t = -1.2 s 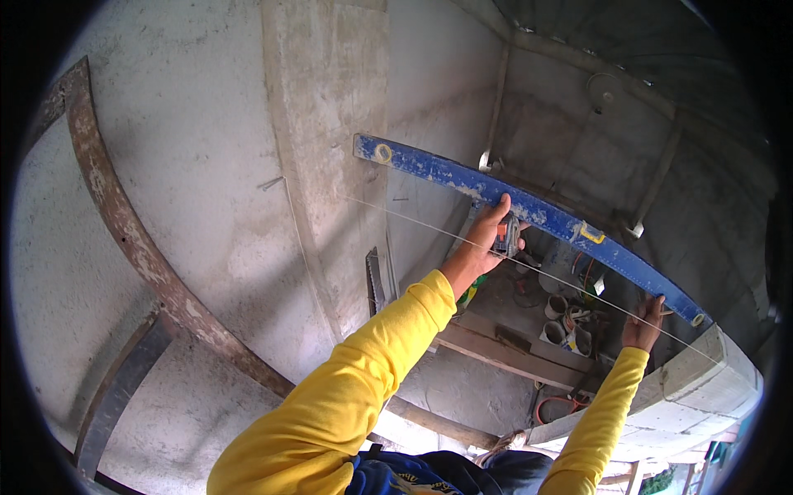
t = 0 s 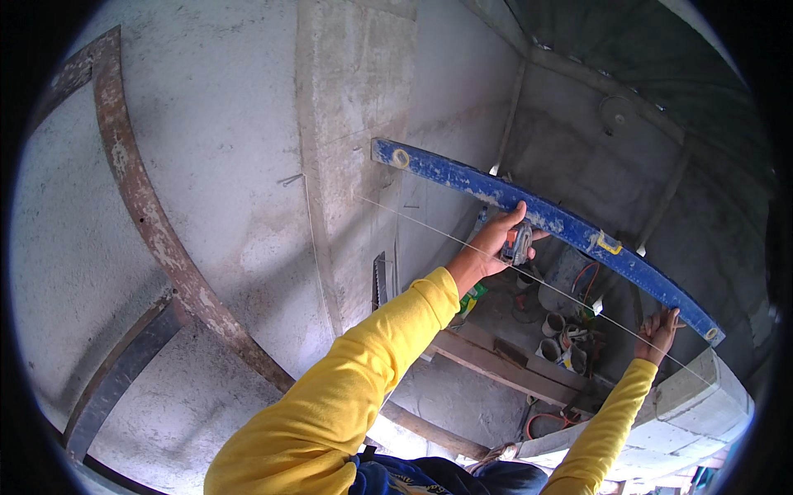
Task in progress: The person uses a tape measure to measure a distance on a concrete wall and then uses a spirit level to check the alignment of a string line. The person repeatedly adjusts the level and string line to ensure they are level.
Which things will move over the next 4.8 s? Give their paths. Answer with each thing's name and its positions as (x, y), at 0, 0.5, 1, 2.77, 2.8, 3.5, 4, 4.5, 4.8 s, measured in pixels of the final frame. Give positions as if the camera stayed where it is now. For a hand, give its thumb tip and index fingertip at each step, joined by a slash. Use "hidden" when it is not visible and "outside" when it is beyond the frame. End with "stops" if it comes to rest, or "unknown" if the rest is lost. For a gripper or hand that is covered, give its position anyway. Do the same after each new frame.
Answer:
gray and orange tape measure: (518, 243) (508, 248) (501, 237) (503, 242) stops
left hand: (521, 201)/(538, 214) (519, 209)/(530, 219) (505, 193)/(523, 205) (504, 198)/(520, 210) (504, 199)/(521, 211) (514, 199)/(532, 209) stops

